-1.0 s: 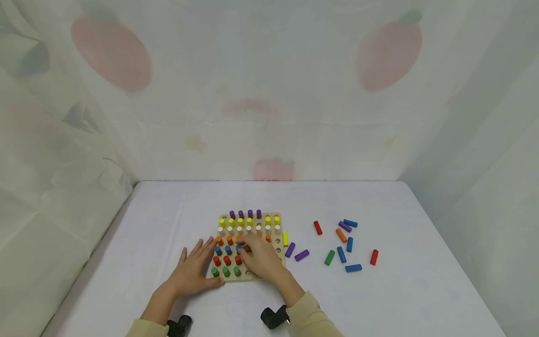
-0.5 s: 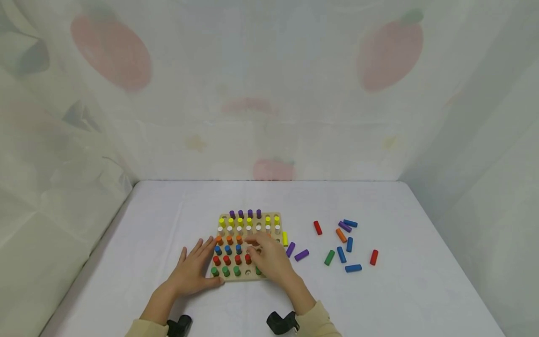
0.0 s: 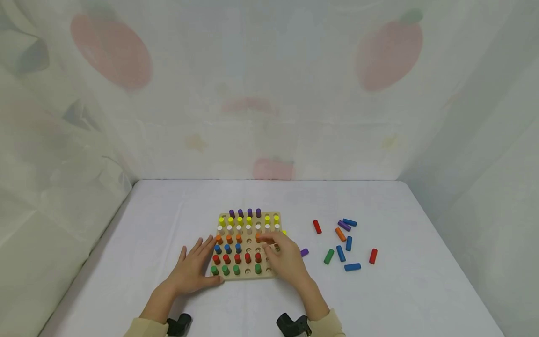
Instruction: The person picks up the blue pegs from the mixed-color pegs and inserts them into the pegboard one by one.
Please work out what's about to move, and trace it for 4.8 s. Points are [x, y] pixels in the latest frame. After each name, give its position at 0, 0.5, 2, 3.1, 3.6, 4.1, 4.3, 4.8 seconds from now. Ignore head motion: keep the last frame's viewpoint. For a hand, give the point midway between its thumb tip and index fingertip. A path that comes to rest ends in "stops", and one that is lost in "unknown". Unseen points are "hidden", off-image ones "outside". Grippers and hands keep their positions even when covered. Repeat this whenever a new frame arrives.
blue peg: [340, 253] [340, 253] hidden [339, 250] [341, 251] [342, 248] [342, 244] [332, 240]
right hand: [255, 243] [281, 237] [335, 245] [335, 252] [334, 251] [335, 248] [335, 245] [325, 240]

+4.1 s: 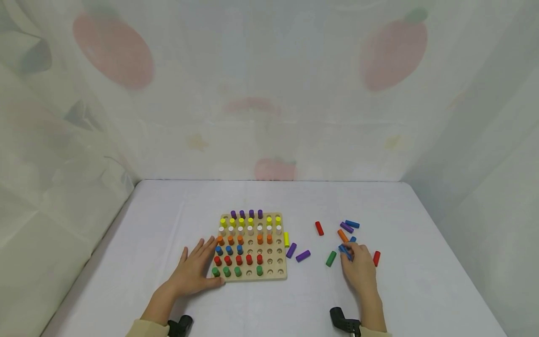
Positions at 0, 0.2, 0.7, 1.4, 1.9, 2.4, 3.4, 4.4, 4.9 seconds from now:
blue peg: [344, 250] [344, 246] [334, 242] [309, 240] [292, 241] [277, 241] [259, 244] [250, 247] [250, 247]
right hand: [338, 250] [337, 247] [328, 242] [301, 240] [285, 242] [268, 243] [250, 246] [241, 249] [241, 249]

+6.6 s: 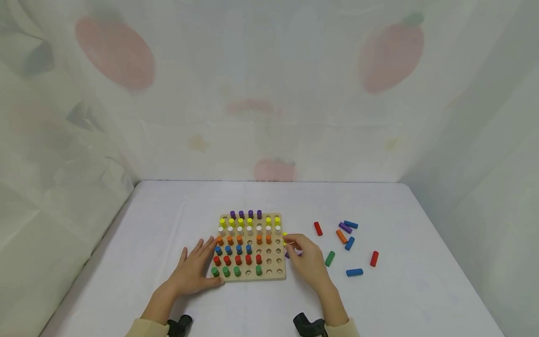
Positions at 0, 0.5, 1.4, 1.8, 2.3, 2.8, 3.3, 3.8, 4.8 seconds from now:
blue peg: [355, 272] [355, 272] [355, 272] [355, 272] [355, 272] [354, 271] [356, 271] [356, 268] [343, 254]
right hand: [279, 244] [300, 245] [337, 253] [343, 259] [347, 268] [347, 267] [347, 268] [347, 269] [337, 255]

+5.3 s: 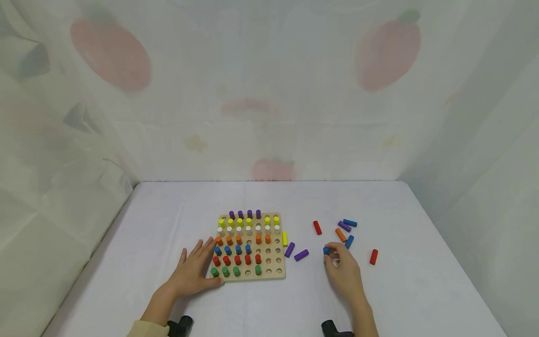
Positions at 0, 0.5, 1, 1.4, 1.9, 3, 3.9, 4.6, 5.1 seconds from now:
blue peg: [327, 251] [313, 246] [295, 244] [279, 246] [267, 245] [258, 246] stops
right hand: [320, 253] [307, 248] [287, 246] [271, 248] [259, 248] [251, 248] [252, 249] [256, 247] [277, 238]

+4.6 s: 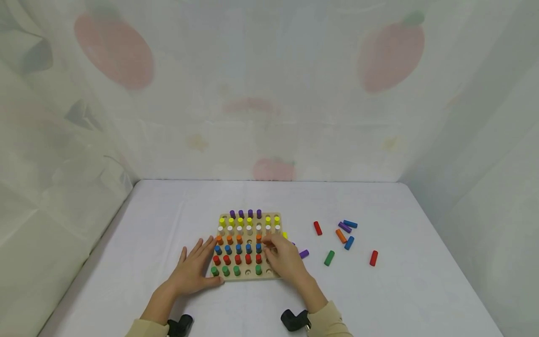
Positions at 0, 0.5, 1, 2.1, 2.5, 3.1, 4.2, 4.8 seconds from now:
blue peg: [349, 242] [349, 242] [349, 242] [351, 241] [350, 241] [351, 241] [339, 232] [322, 234]
right hand: [256, 246] [278, 238] [313, 226] [345, 238] [344, 241] [345, 242] [331, 234] [315, 236]

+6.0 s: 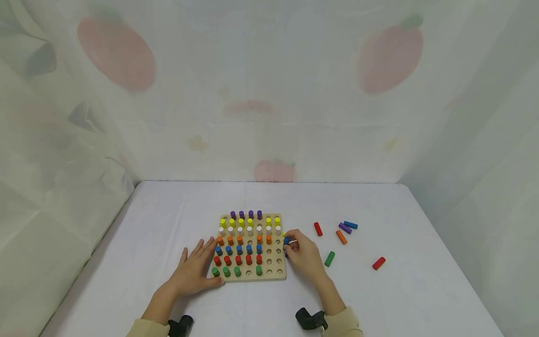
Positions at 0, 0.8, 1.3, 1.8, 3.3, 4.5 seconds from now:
blue peg: [287, 241] [271, 245] [270, 246] stops
right hand: [279, 242] [263, 248] [261, 248] [261, 249] [326, 231] [346, 226]

